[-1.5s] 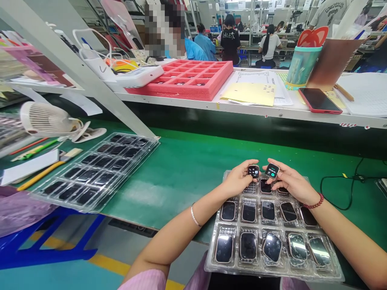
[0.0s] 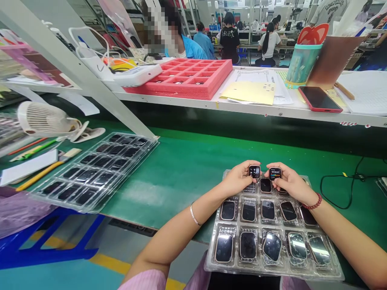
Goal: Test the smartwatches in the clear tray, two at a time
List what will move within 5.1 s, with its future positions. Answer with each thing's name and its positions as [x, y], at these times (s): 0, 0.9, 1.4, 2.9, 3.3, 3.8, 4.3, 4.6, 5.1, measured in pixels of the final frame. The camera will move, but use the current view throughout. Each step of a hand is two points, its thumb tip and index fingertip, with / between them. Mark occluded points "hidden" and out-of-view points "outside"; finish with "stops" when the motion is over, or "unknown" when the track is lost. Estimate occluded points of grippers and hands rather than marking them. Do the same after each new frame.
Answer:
left hand: [255, 180]/[261, 165] [254, 180]/[261, 166] [256, 178]/[261, 164] [257, 171]/[259, 170] [254, 179]/[259, 165] stops
right hand: [272, 182]/[267, 168] [275, 171]/[269, 171] [273, 180]/[266, 163] [274, 171]/[268, 172] [273, 174]/[268, 172] [273, 182]/[268, 169] stops

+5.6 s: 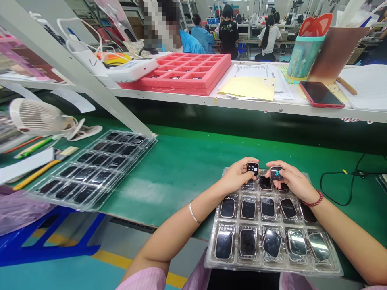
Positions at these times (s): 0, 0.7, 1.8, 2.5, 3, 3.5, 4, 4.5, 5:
left hand: [254, 174]/[259, 161] [256, 166]/[258, 157] [255, 173]/[261, 162] stops
right hand: [276, 172]/[267, 167] [276, 170]/[267, 161] [273, 174]/[269, 168] [274, 180]/[270, 166] [276, 170]/[267, 165] [274, 169]/[267, 168] [273, 179]/[267, 168] [273, 180]/[267, 168] [273, 176]/[268, 168]

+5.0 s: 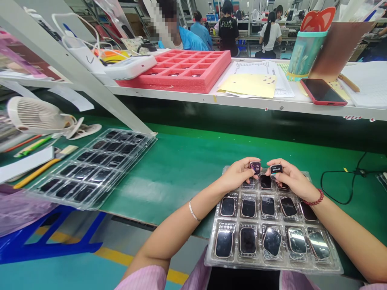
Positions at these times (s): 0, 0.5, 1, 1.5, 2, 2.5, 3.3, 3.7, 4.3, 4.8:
right hand: [274, 174]/[268, 166] [273, 179]/[268, 165] [276, 169]/[268, 156] [276, 170]/[267, 160] [274, 175]/[266, 160] [275, 180]/[267, 166] [273, 180]/[267, 164] [273, 180]/[268, 167] [273, 178]/[267, 167] [278, 166]/[269, 167]

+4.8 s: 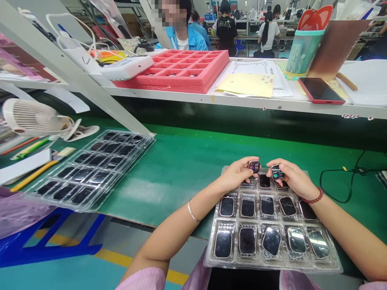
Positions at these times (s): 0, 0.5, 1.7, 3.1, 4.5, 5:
right hand: [276, 165]/[268, 167] [273, 178]/[267, 164] [274, 180]/[266, 165] [276, 170]/[266, 160] [273, 174]/[265, 163] [272, 175]/[265, 164]

